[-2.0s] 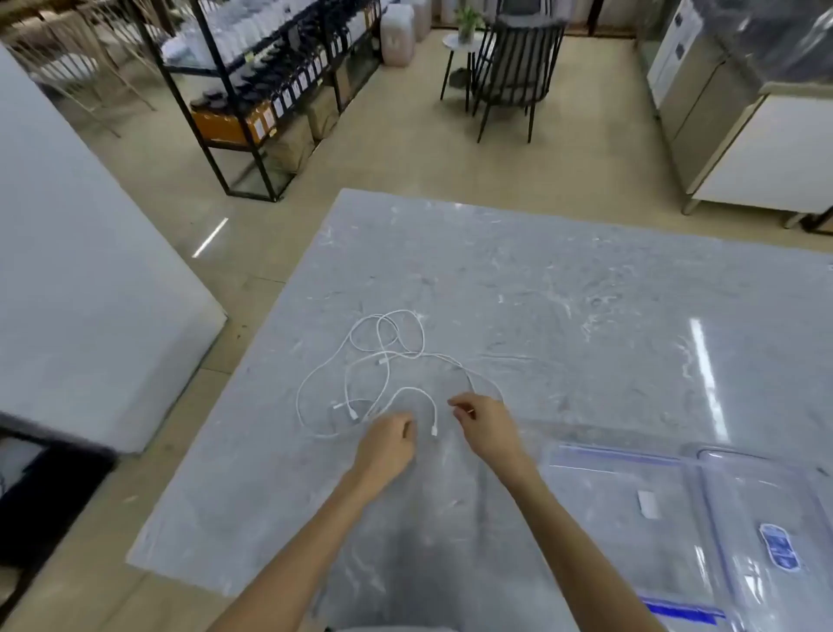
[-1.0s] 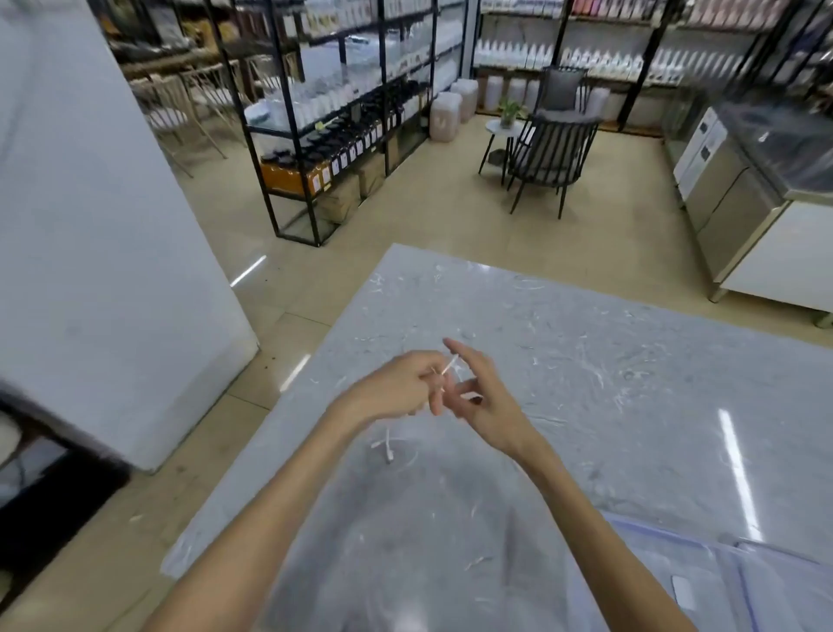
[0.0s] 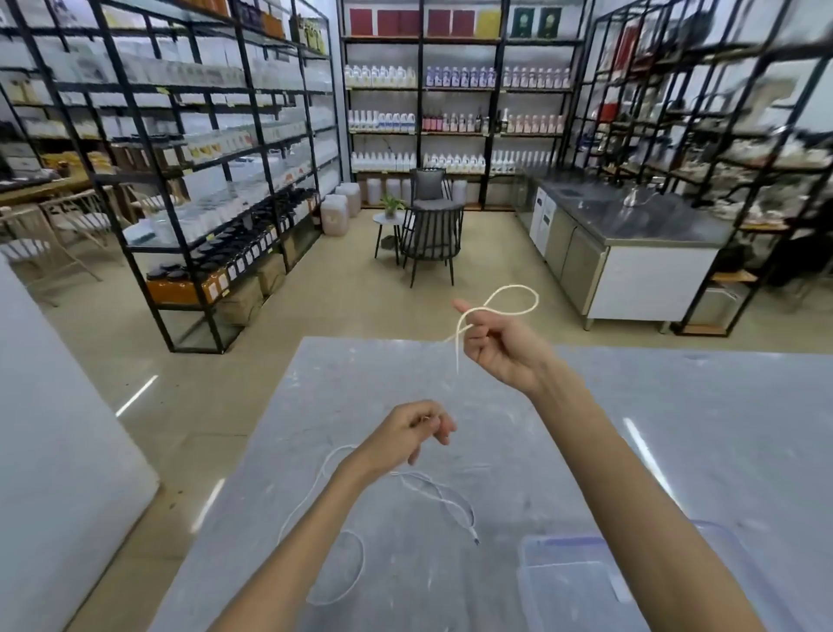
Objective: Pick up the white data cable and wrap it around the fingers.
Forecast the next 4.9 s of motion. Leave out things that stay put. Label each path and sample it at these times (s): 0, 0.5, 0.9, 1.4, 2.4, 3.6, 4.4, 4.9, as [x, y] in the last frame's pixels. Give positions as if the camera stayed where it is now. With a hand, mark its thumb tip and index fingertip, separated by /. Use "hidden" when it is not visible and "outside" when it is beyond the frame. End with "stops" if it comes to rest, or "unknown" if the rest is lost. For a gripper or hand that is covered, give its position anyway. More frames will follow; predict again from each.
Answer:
white data cable: [492, 308] [585, 386] [668, 345] [771, 294] outside outside [775, 349] outside
left hand: [436, 416]/[447, 430] [487, 416]/[486, 434] [663, 351]/[665, 371] [803, 310]/[819, 319] outside outside [796, 312]/[801, 328] outside
right hand: [468, 321]/[455, 305] [711, 398]/[698, 398] [700, 334]/[685, 303] [790, 276]/[797, 280] outside outside [822, 405]/[804, 414] outside

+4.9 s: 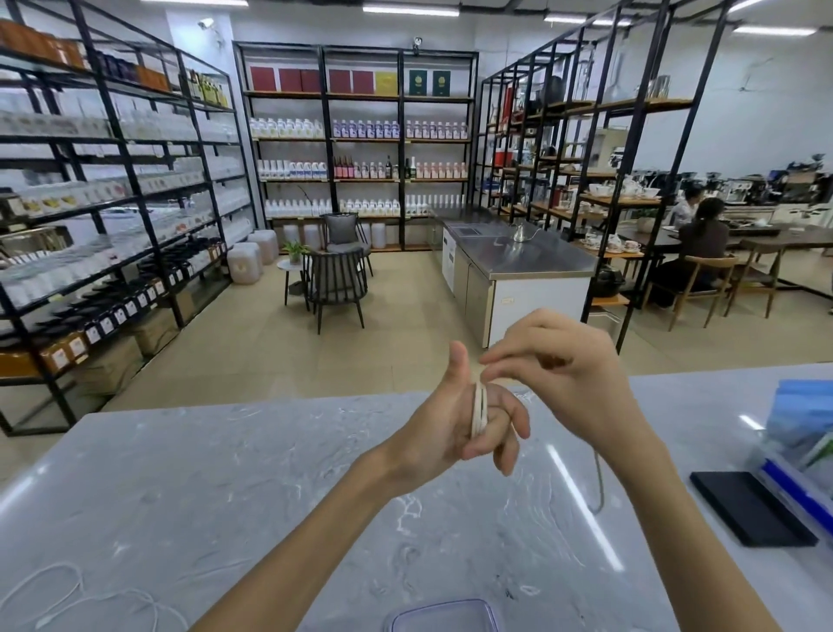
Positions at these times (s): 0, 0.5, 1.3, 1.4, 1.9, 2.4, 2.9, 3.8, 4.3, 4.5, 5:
white data cable: [479, 409] [429, 397] [433, 426] [461, 445] [442, 419] [449, 426] [423, 429] [451, 431] [456, 429] [463, 426] [441, 431]
left hand: [459, 343]/[528, 442] [420, 335]/[471, 395] [420, 359]/[483, 425] [442, 372]/[511, 460] [473, 415]/[472, 442] [485, 430]/[476, 458] [464, 405]/[432, 460] [455, 403]/[456, 425] [412, 401]/[435, 401] [411, 397]/[432, 399] [431, 401]/[436, 390]
right hand: [485, 357]/[483, 360] [438, 449]/[435, 460] [460, 442]/[457, 443] [473, 391]/[469, 399] [460, 417]/[432, 430] [468, 428]/[446, 433] [448, 428]/[439, 456] [465, 415]/[456, 429] [477, 411]/[459, 422] [484, 402]/[466, 419] [459, 413]/[440, 425]

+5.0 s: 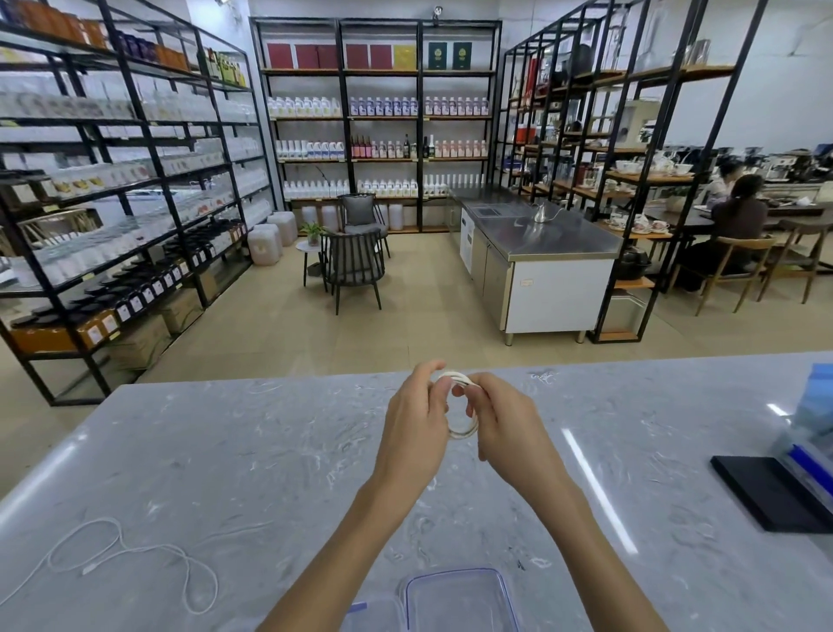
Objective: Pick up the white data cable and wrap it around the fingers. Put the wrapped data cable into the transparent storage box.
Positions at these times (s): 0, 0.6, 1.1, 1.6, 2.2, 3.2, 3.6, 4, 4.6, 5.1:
white data cable: [457, 404] [470, 416] [462, 420] [466, 407] [460, 404] [309, 577] outside outside outside outside
left hand: [446, 374]/[452, 364] [450, 375]/[459, 393] [441, 386]/[457, 396] [439, 378]/[455, 383] [434, 375]/[450, 382] [283, 586]/[290, 578] outside outside outside outside
right hand: [475, 387]/[456, 398] [484, 379]/[466, 381] [455, 420]/[450, 385] [457, 396]/[459, 385] [482, 385]/[472, 371] [326, 559]/[322, 544] outside outside outside [162, 607]/[156, 613]

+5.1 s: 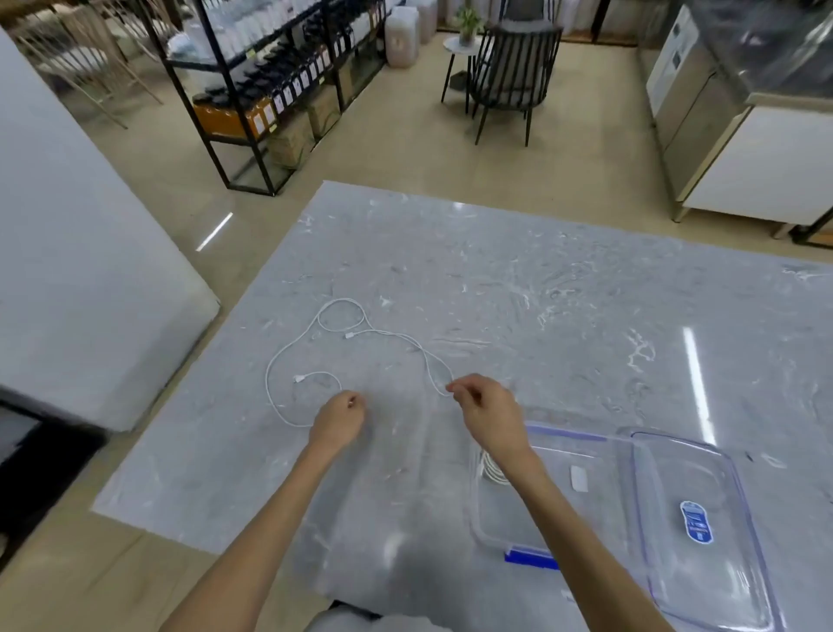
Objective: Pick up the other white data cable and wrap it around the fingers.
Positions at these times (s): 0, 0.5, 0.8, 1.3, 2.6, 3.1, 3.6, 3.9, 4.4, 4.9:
white data cable: [338, 331] [338, 331] [344, 333] [336, 333] [423, 148] outside [390, 80] [417, 12] [435, 76] [494, 97]
left hand: [359, 401]/[365, 413] [285, 380]/[288, 373] [317, 394]/[320, 380] [293, 365]/[310, 368] [405, 90]/[431, 115] outside [345, 9]/[391, 37] outside outside [380, 28]/[400, 9]
right hand: [457, 390]/[450, 392] [338, 382]/[340, 374] [357, 373]/[356, 368] [336, 361]/[341, 368] [367, 129]/[359, 156] outside [307, 90]/[330, 123] [283, 4]/[307, 36] [351, 115]/[356, 139] [483, 141]/[461, 120]

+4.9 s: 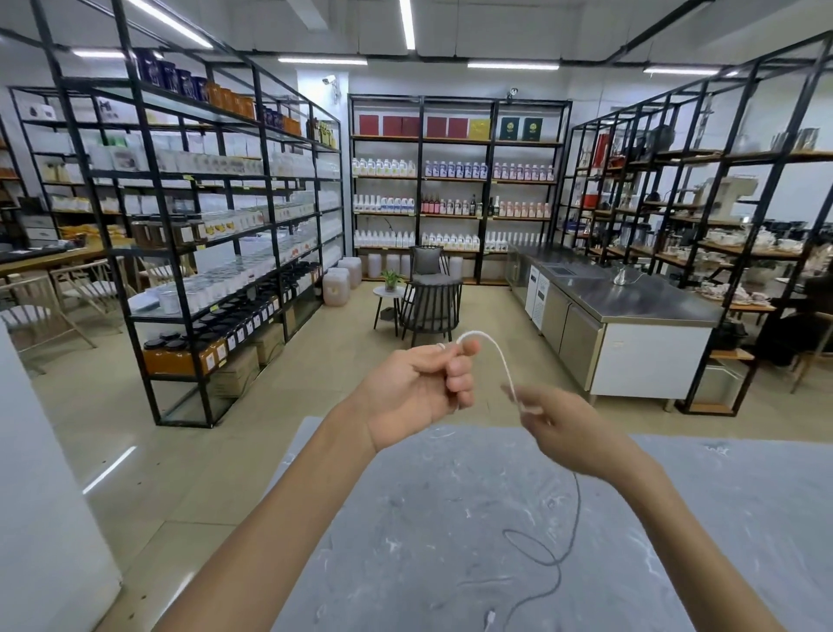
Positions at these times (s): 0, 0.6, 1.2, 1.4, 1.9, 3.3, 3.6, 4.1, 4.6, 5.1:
white data cable: [505, 371] [476, 385] [436, 401] [465, 398] [436, 353] [417, 392] [440, 388] [414, 389] [409, 339] [444, 395]
left hand: [462, 358]/[481, 352] [498, 405]/[526, 402] [455, 388]/[478, 394] [482, 398]/[493, 420] [450, 350]/[478, 324] [422, 408]/[464, 373] [443, 406]/[494, 367] [410, 402]/[455, 372] [410, 352]/[466, 318] [437, 422]/[499, 391]
right hand: [524, 410]/[499, 394] [471, 338]/[460, 335] [437, 445]/[436, 447] [476, 377]/[472, 390] [433, 390]/[433, 420] [444, 366]/[442, 375] [433, 333]/[427, 334] [428, 410]/[432, 419] [423, 363]/[419, 387] [458, 353]/[455, 356]

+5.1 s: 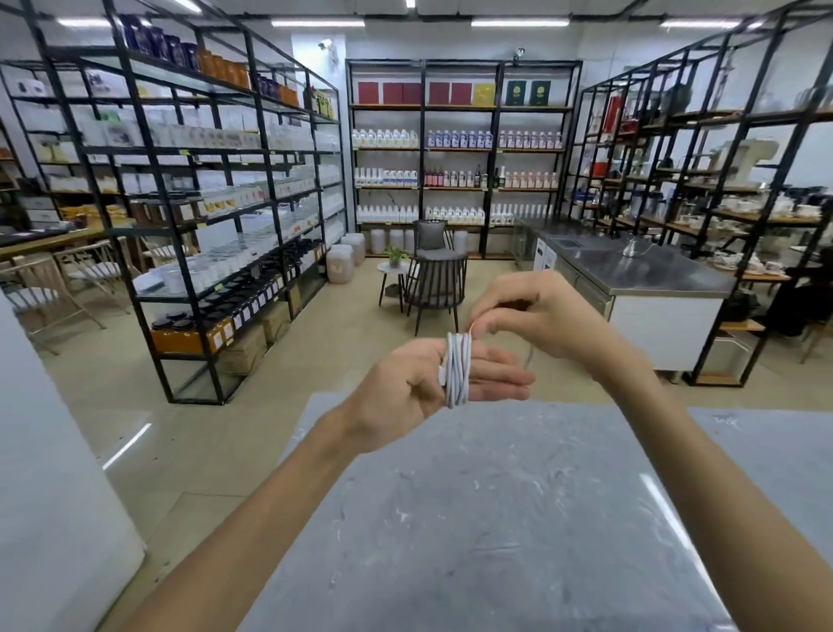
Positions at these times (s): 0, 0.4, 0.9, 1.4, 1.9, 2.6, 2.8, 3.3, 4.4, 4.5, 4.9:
white data cable: [457, 369] [457, 370] [384, 316] [408, 333] [438, 344] [430, 353] [437, 360] [464, 385] [476, 399] [467, 395] [453, 377]
left hand: [449, 396]/[514, 364] [452, 386]/[511, 369] [380, 325]/[415, 297] [396, 339]/[422, 350] [423, 374]/[457, 366] [438, 344]/[451, 362] [449, 353]/[458, 381] [489, 389]/[472, 420] [493, 394]/[485, 423] [481, 382]/[479, 409] [479, 372]/[465, 408]
right hand: [471, 325]/[467, 328] [474, 309]/[468, 319] [432, 425]/[413, 418] [517, 382]/[503, 415] [482, 405]/[468, 387] [495, 392]/[486, 373] [510, 383]/[512, 385] [482, 375]/[476, 374] [508, 390]/[507, 424] [506, 412]/[488, 402] [641, 399]/[626, 369]

